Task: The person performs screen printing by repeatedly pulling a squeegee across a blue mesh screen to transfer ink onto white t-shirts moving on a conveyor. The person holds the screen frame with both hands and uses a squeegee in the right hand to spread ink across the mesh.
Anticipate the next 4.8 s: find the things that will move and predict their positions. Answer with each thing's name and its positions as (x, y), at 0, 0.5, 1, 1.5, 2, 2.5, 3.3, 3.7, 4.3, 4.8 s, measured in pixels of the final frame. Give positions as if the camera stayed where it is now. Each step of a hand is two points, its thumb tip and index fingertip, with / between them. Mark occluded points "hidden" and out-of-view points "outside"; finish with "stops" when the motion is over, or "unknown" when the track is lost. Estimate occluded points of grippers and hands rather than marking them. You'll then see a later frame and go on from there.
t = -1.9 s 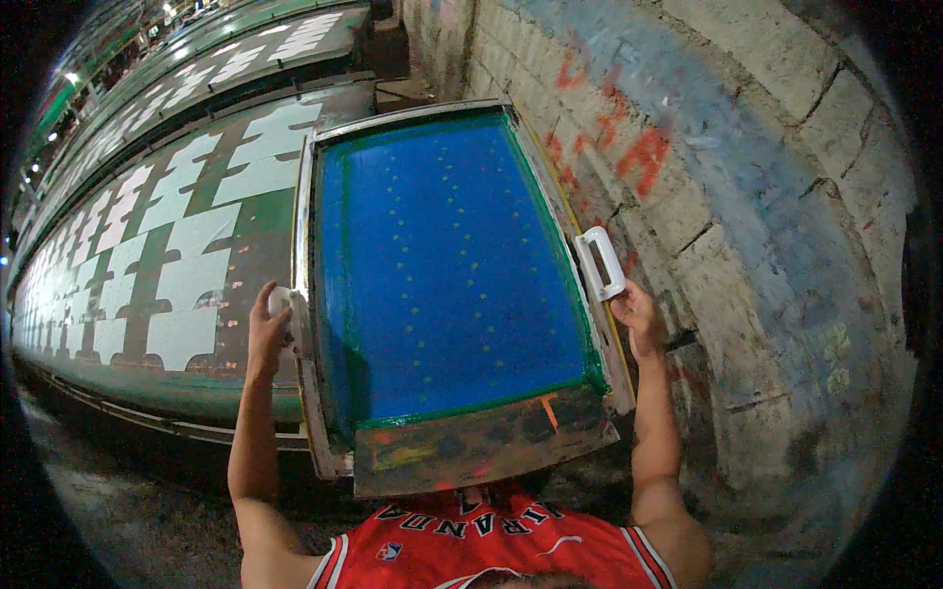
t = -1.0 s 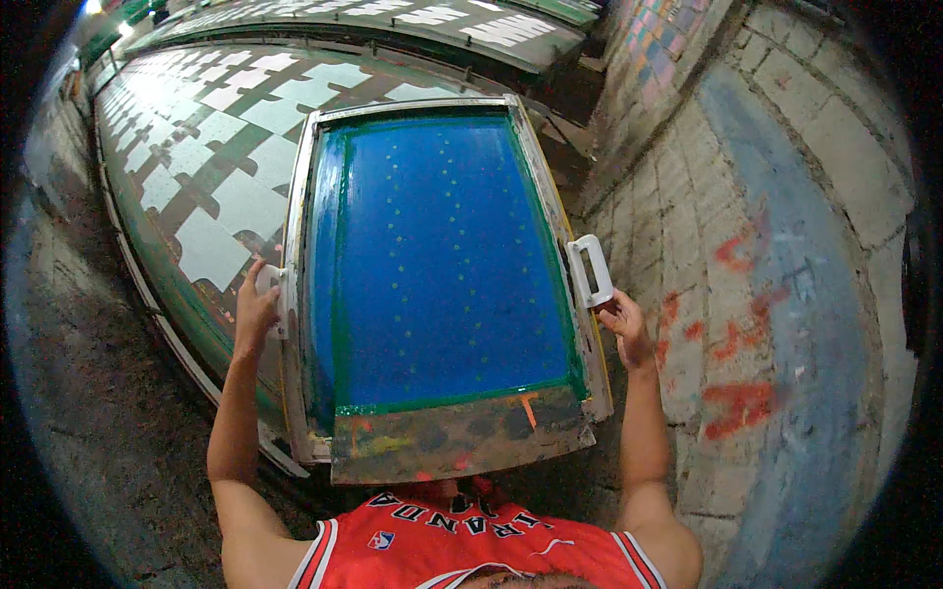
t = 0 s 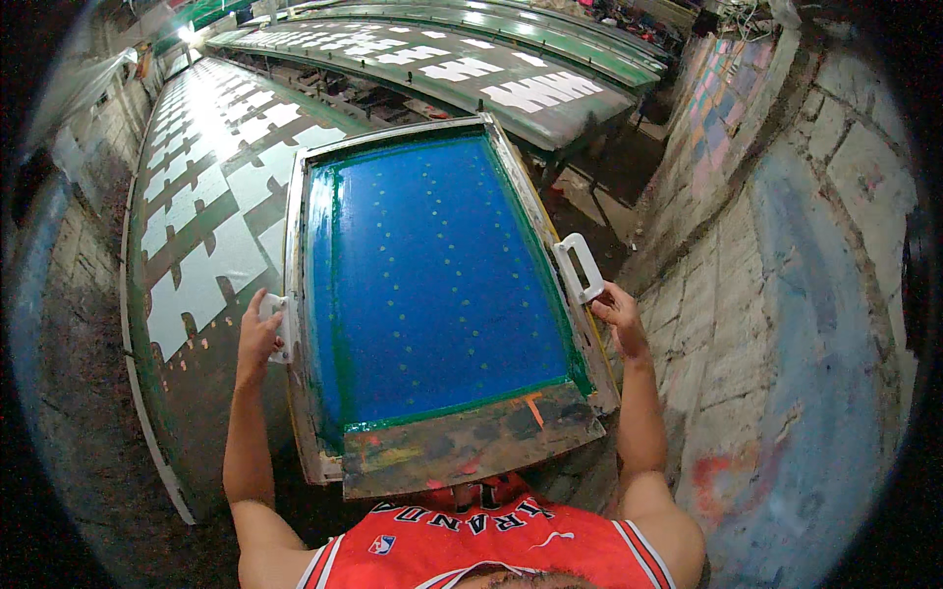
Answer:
blue mesh screen printing frame: (432, 274) (475, 205) (481, 151) (490, 124) (499, 125) (458, 152) (474, 244) (398, 222) (369, 221) (372, 218)
paint-stained wooden squeegee: (470, 443) (511, 337) (527, 246) (556, 195) (576, 175) (542, 174) (530, 208) (469, 197) (449, 192) (451, 188)
left hand: (278, 316)/(266, 288) (326, 246)/(313, 225) (361, 190)/(344, 179) (398, 168)/(373, 163) (446, 195)/(416, 195) (466, 255)/(439, 270) (594, 341)/(596, 368) (502, 328)/(498, 354) (459, 315)/(449, 334) (455, 304)/(445, 321)
right hand: (593, 302)/(590, 286) (596, 221)/(590, 215) (584, 159)/(578, 155) (570, 118)/(558, 117) (552, 100)/(539, 101) (480, 100)/(463, 103) (426, 168)/(408, 184) (365, 151)/(359, 160) stops

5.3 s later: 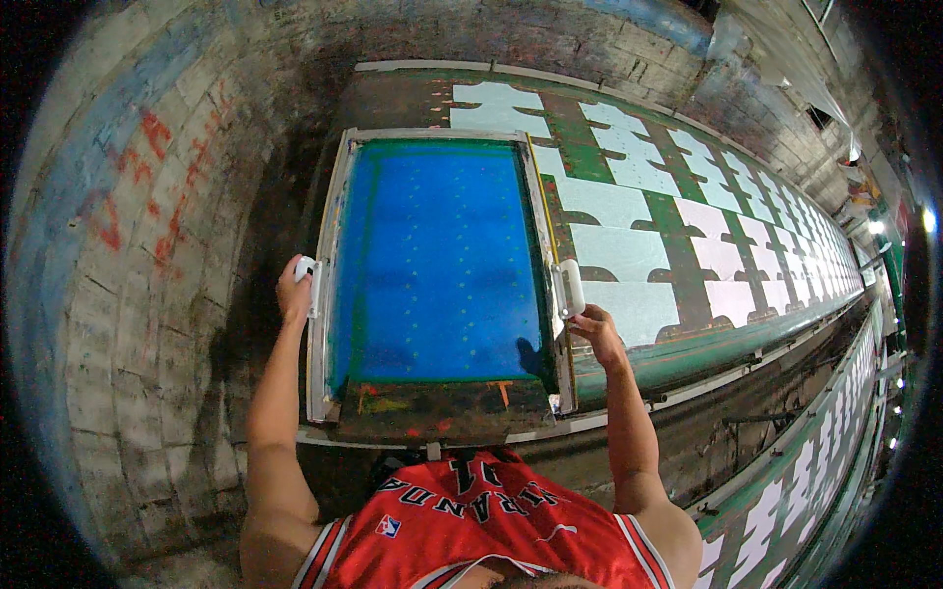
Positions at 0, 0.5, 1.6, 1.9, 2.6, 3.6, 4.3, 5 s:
paint-stained wooden squeegee: (445, 411) (441, 411) (432, 385) (427, 401) (439, 252) (438, 150) (444, 233) (437, 410)
right hand: (576, 313)/(573, 308) (577, 307)/(569, 314) (451, 394)/(457, 387) (457, 406)/(460, 398) (455, 258)/(460, 253) (447, 148)/(452, 143) (458, 235)/(459, 234) (451, 421)/(449, 403)

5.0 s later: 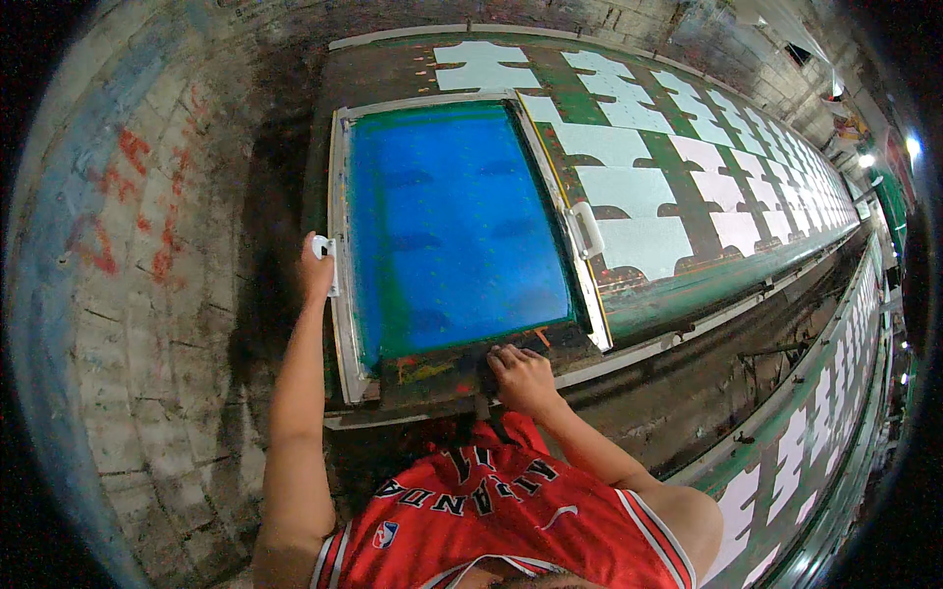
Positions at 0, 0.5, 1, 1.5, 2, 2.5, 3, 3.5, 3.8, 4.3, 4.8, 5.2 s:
blue mesh screen printing frame: (454, 228) (459, 224) (455, 223) (461, 222) (532, 188) (663, 204) (670, 209) (670, 207) (696, 191) (726, 186) (723, 195) (721, 198)
paint-stained wooden squeegee: (483, 368) (484, 369) (475, 371) (478, 371) (545, 345) (671, 336) (678, 337) (675, 335) (704, 306) (739, 279) (739, 288) (738, 288)
left hand: (327, 255)/(312, 230) (320, 255)/(308, 250) (313, 261)/(298, 254) (312, 258)/(306, 256) (354, 213)/(346, 210) (512, 206)/(506, 199) (532, 217)/(526, 211) (535, 200)/(529, 199) (587, 175)/(581, 176) (660, 185)/(654, 184) (656, 206)/(648, 201) (654, 211)/(647, 206)
right hand: (499, 377)/(494, 359) (593, 264)/(609, 246) (580, 255)/(589, 239) (580, 255)/(592, 240) (652, 225)/(655, 212) (743, 241)/(740, 229) (741, 247)/(737, 236) (741, 248)/(736, 237) (756, 229)/(752, 220) (772, 214)/(767, 210) (769, 222)/(764, 217) (769, 222)/(763, 219)

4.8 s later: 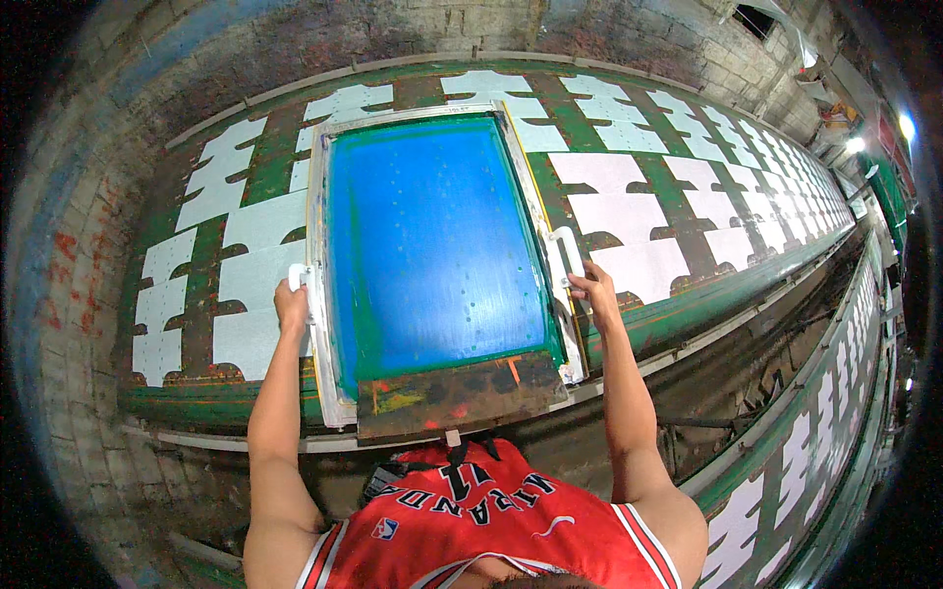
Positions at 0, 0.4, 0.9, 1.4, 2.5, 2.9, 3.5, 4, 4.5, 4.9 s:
blue mesh screen printing frame: (436, 247) (436, 252) (447, 251) (456, 249) (457, 252) (457, 249) (454, 240) (447, 245) (449, 245) (451, 256)
paint-stained wooden squeegee: (461, 398) (464, 397) (477, 395) (485, 392) (490, 387) (488, 389) stops
left hand: (303, 287)/(299, 281) (307, 292)/(303, 287) (321, 290)/(314, 284) (327, 288)/(321, 282) (334, 289)/(327, 286) (332, 288)/(324, 286) (320, 299)/(318, 297) (319, 302)/(315, 299) (321, 302)/(317, 297) (329, 300)/(324, 299)
right hand: (570, 276)/(582, 263) (575, 275)/(581, 267) (585, 268)/(589, 264) (592, 268)/(596, 263) (596, 265)/(599, 263) (589, 237)/(598, 236) (538, 130)/(518, 145) (549, 134)/(519, 142) (539, 136)/(528, 146) (600, 200)/(597, 197)

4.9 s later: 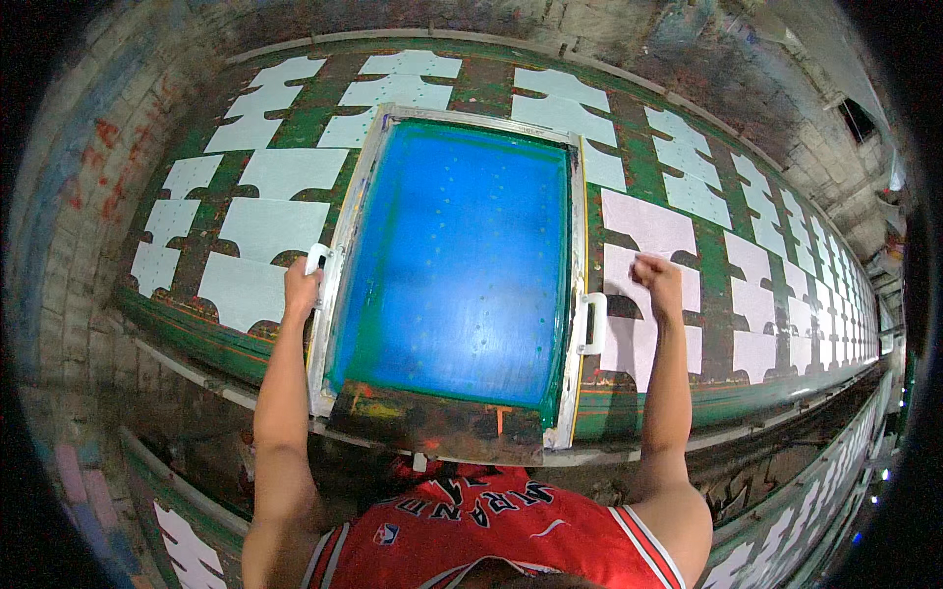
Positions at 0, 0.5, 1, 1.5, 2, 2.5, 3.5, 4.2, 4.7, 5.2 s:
paint-stained wooden squeegee: (438, 424) (442, 418) (442, 418) (437, 415) (445, 403) (454, 386) (452, 275) (488, 155) (488, 140) (492, 233)
left hand: (320, 272)/(316, 269) (326, 266)/(323, 263) (328, 262)/(325, 257) (326, 262)/(324, 255) (329, 266)/(328, 248) (326, 263)/(332, 237) (323, 244)/(331, 248) (327, 253)/(326, 252) stops
right hand: (637, 264)/(635, 259) (582, 432)/(596, 410) (574, 465)/(594, 444) (522, 466)/(527, 433) (474, 441)/(477, 413) (462, 414)/(470, 405) (450, 293)/(459, 287) (497, 162)/(502, 156) (503, 146)/(511, 140) (506, 240)/(507, 235)

